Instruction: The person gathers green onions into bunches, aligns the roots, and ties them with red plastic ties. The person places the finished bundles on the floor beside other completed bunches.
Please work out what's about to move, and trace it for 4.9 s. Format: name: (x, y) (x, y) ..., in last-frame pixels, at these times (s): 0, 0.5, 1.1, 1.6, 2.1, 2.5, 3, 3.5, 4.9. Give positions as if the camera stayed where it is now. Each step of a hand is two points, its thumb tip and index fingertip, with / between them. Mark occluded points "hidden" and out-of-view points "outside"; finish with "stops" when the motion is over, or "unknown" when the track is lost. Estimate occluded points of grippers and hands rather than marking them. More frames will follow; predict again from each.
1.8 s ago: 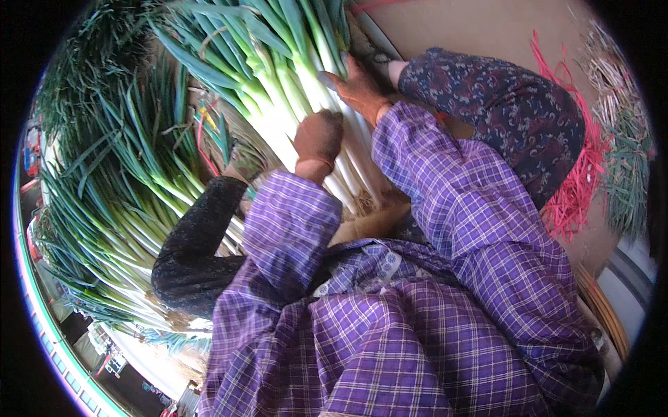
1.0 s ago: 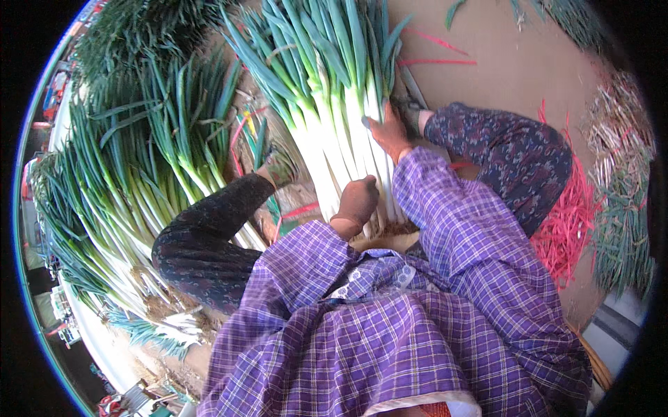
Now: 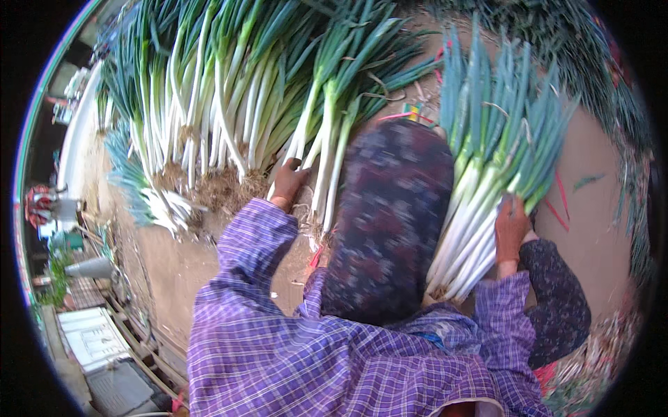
handful of thick green onions: (332, 115) (332, 118) (344, 133) (350, 122) (303, 107) (359, 55) (421, 168) (424, 179) (433, 172)
left hand: (308, 171)/(298, 162) (328, 172)/(307, 152) (336, 164)/(347, 177) (327, 151)/(350, 156) (271, 139)/(310, 152) (339, 74)/(365, 87) (421, 176)/(420, 176) (414, 210)/(400, 201) (196, 231)/(185, 204)
right hand: (496, 203)/(503, 195) (445, 251)/(444, 251) (362, 211)/(359, 216) (459, 202)/(449, 207) (366, 57)/(340, 61) (421, 31)/(379, 28) (421, 235)/(406, 243) (427, 230)/(411, 236) (431, 210)/(420, 206)

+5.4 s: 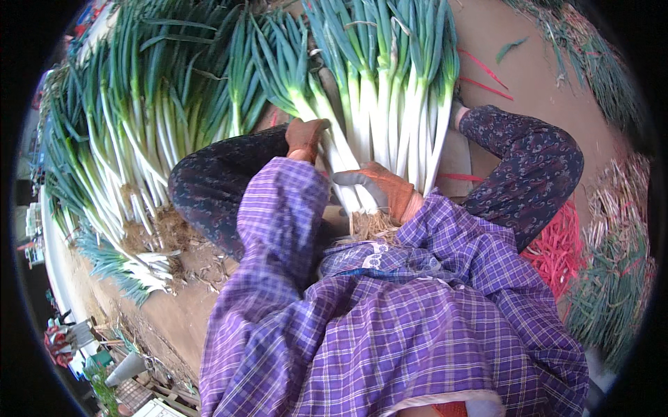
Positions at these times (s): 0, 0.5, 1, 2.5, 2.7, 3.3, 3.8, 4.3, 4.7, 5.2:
handful of thick green onions: (318, 120) (320, 121) (327, 41) (369, 107) (370, 104) (375, 108) (370, 87) (370, 93) (363, 86) (355, 93)
left hand: (331, 123)/(318, 122) (310, 116)/(327, 114) (294, 9)/(326, 4) (374, 131)/(358, 107) (372, 129)/(360, 102) (378, 133)/(360, 107) (375, 130)/(355, 102) (373, 125)/(369, 123) (358, 129)/(361, 120) (353, 121)/(353, 116)
right hand: (340, 193)/(331, 185) (326, 184)/(323, 176) (336, 126)/(339, 106) (381, 94)/(396, 82) (380, 114)/(395, 107) (381, 113)/(398, 105) (367, 101)/(359, 94) (366, 98)/(377, 70) (360, 96)/(381, 66) (353, 95)/(366, 70)

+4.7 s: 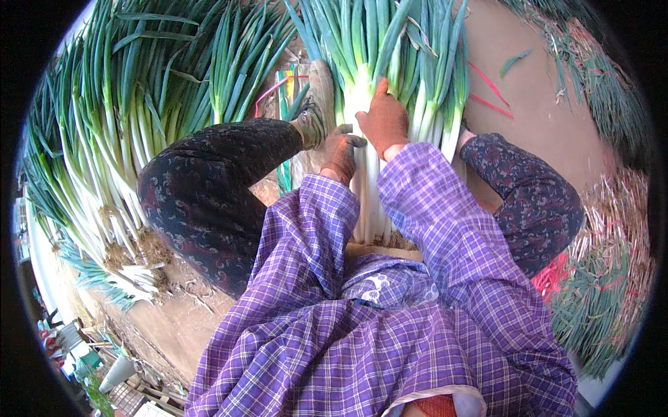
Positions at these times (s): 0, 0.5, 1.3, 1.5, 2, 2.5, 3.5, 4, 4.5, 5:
handful of green onions: (222, 104) (222, 104) (222, 104) (222, 104) (222, 104) (229, 137) (230, 149) (171, 71) (469, 90) (435, 142)
left hand: (352, 145)/(356, 135) (347, 135)/(347, 129) (364, 130)/(344, 121) (363, 134)/(347, 124) (329, 103)/(294, 57) (240, 185)/(211, 176) (213, 200)/(230, 195) (123, 225)/(129, 136) (515, 115)/(510, 119) (433, 162)/(424, 162)
right hand: (358, 112)/(385, 79) (350, 109)/(367, 81) (357, 116)/(350, 104) (357, 116)/(348, 103) (361, 118)/(356, 109) (382, 202)/(385, 201) (347, 135)/(347, 133) outside (520, 83)/(506, 79) (464, 131)/(458, 127)

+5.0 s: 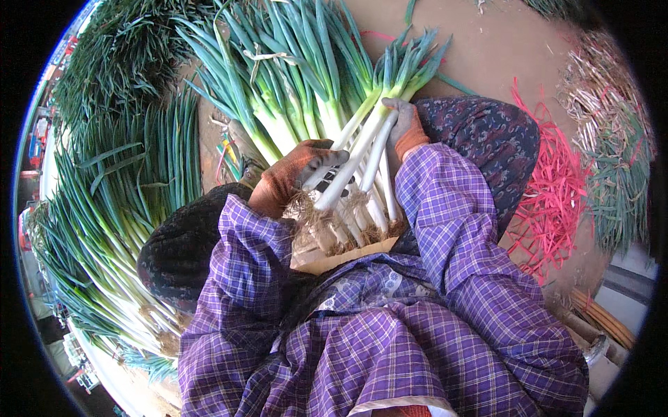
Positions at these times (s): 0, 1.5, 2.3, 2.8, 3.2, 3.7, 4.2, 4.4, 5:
handful of green onions: (367, 127) (364, 139) (301, 149) (291, 146) hidden hidden hidden hidden hidden
left hand: (339, 158)/(343, 159) (340, 219)/(333, 172) (325, 197)/(313, 198) (256, 138)/(254, 141) (205, 65)/(215, 61) (214, 80)/(206, 82) (288, 137)/(285, 146) (287, 138)/(283, 147) (395, 195)/(393, 190)
right hand: (379, 102)/(374, 102) (380, 97)/(364, 97) (312, 153)/(323, 131) (321, 176)/(317, 151) (332, 185)/(330, 161) (340, 170)/(346, 158) (347, 208)/(355, 198) (342, 197)/(348, 190) (359, 81)/(374, 88)

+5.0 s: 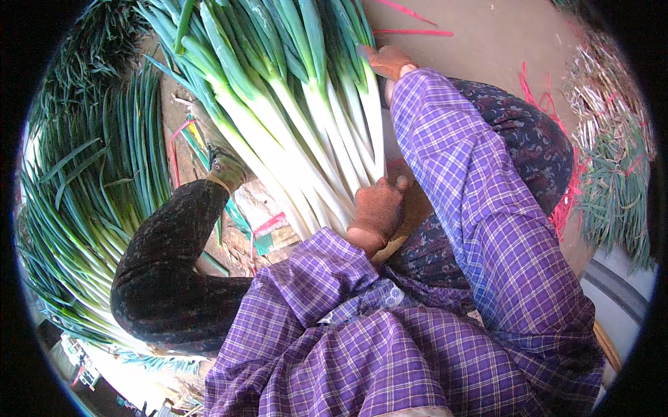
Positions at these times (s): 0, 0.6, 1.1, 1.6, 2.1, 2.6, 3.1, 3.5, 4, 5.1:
left hand: (393, 189)/(390, 182) (338, 162)/(338, 155) (296, 132)/(246, 129) (351, 191)/(343, 183) (394, 233)/(379, 221) (389, 229)/(378, 228) (324, 76)/(301, 49) (298, 59)/(277, 31) (111, 93)/(116, 83) (199, 243)/(187, 248)
right hand: (357, 50)/(374, 58) (321, 64)/(329, 52) (317, 70)/(334, 57) (317, 63)/(333, 45) (305, 84)/(335, 51) (308, 98)/(341, 54) (305, 115)/(331, 54) (305, 112)/(336, 60) (318, 98)/(335, 56) (361, 87)/(386, 59)

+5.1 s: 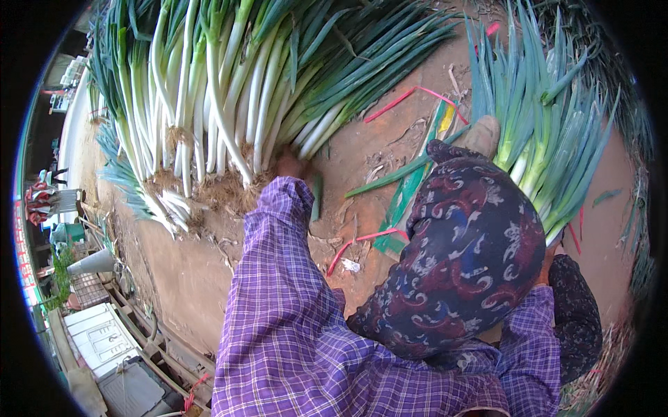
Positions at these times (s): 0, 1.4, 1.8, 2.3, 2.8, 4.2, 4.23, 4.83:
handful of slender green onions: (334, 113) (350, 134) (355, 145) (350, 153) (374, 107) (484, 187) (479, 186) (476, 209)
left hand: (308, 160)/(288, 148) (323, 189)/(320, 173) (325, 228)/(316, 206) (325, 233)/(320, 219) (332, 236)/(324, 226) (495, 224)/(490, 222) (490, 232)/(485, 229) (450, 264)/(452, 277)
right hand: (535, 233)/(554, 233) (536, 234)/(550, 232) (538, 234)/(551, 233) (553, 228)/(563, 230) (552, 234)/(560, 225) (470, 152)/(457, 147) (465, 160)/(454, 155) (475, 187)/(457, 179)

